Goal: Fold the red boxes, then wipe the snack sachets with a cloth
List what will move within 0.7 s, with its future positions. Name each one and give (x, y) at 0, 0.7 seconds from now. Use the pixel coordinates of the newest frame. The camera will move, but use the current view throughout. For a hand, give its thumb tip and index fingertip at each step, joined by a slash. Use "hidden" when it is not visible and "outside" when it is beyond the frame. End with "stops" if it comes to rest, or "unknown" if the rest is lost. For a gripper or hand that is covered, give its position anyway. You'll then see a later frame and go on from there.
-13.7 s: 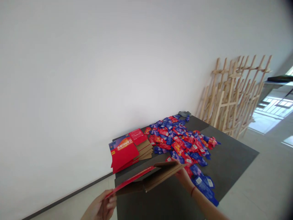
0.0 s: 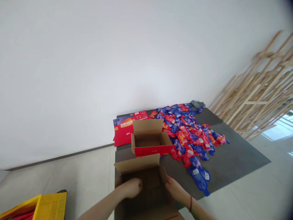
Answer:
red cardboard box: (147, 189) (156, 178)
left hand: (147, 182)/(145, 184) (128, 161)/(129, 162)
right hand: (166, 188)/(156, 177) (178, 178)/(170, 172)

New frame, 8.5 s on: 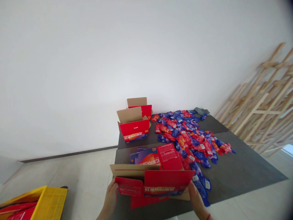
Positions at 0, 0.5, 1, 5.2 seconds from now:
red cardboard box: (153, 182) (149, 189) (149, 199) (155, 81)
left hand: (122, 182)/(121, 180) (124, 182)/(130, 179) (123, 175)/(126, 167) unknown

